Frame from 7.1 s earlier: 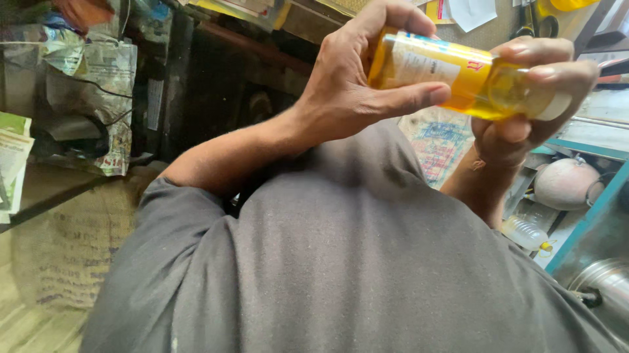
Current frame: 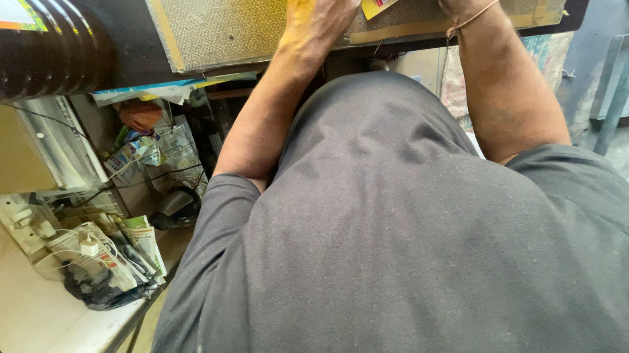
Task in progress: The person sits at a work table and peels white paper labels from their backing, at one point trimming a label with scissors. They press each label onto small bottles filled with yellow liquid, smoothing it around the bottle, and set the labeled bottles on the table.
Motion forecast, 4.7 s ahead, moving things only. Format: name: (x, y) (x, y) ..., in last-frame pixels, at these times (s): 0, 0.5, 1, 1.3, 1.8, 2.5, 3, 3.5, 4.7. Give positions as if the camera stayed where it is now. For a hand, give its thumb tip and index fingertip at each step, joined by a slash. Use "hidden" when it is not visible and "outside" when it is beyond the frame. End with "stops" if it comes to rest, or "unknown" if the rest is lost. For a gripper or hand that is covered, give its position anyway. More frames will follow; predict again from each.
white label backing sheet: hidden hidden outside (380, 15) (369, 27) (398, 19) (360, 15) outside outside

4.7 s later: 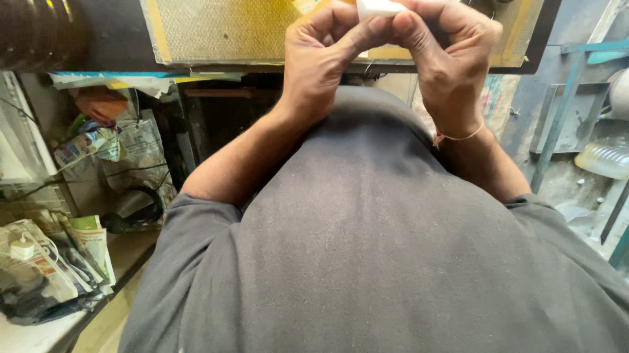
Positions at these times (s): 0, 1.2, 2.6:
white label backing sheet: (378, 9) (382, 16) (313, 79)
left hand: (375, 25)/(372, 32) (372, 52)/(367, 56) (225, 137)/(316, 62)
right hand: (399, 20)/(393, 9) outside (337, 5)/outside

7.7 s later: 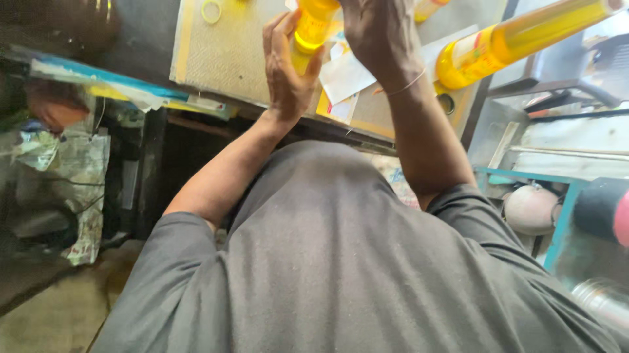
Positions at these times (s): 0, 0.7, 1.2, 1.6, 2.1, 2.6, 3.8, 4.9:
medium white-capped bottle of yellow oil: (313, 24) (316, 15) (308, 13) (310, 14) (309, 17) (327, 32) (368, 76) (331, 119)
yellow and white printed label: hidden hidden hidden hidden hidden (318, 73) (345, 108) hidden
left hand: (324, 47)/(294, 15) (343, 21)/outside (342, 26)/outside (336, 29)/outside (334, 19)/outside (339, 79)/(327, 34) (350, 134)/(354, 108) (338, 127)/(341, 112)
right hand: outside (312, 2)/outside (302, 3)/outside (299, 0)/outside (302, 7)/outside (306, 56)/outside (353, 87)/(375, 22) (313, 128)/(336, 78)

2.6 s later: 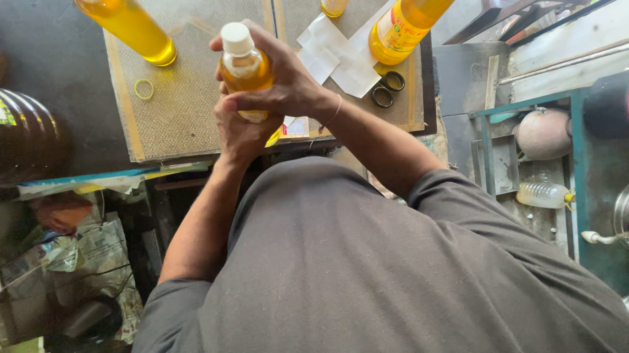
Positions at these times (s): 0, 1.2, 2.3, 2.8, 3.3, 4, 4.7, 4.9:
medium white-capped bottle of yellow oil: (246, 75) (300, 98) (285, 147) (289, 138) (253, 128) (321, 130) (321, 113) (287, 103)
yellow and white printed label: (254, 113) (290, 136) hidden hidden (277, 133) (325, 139) (290, 124) (277, 119)
left hand: (280, 107)/(251, 72) (309, 154)/(305, 128) (299, 148)/(297, 132) (297, 151)/(294, 133) (310, 140)/(299, 106) (335, 144)/(337, 106) (315, 145)/(316, 96) (303, 133)/(293, 82)
right hand: (229, 108)/(219, 52) (280, 121)/(279, 54) (266, 166)/(267, 116) (266, 166)/(264, 112) (267, 159)/(270, 117) (303, 154)/(320, 121) (287, 125)/(319, 70) (274, 125)/(289, 68)

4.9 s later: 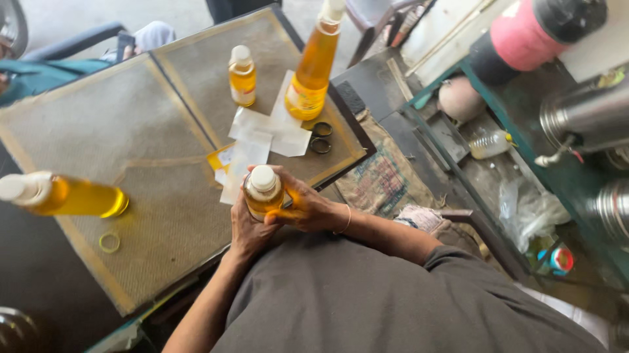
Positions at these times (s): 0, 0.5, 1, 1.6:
medium white-capped bottle of yellow oil: (265, 194) (164, 178) (164, 137) (167, 138)
left hand: (288, 210)/(260, 174) (197, 172)/(161, 170) (194, 137)/(161, 135) (198, 142)/(160, 137)
right hand: (266, 220)/(255, 169) (282, 176)/(279, 175) (308, 153)/(324, 166) (300, 154)/(319, 168)

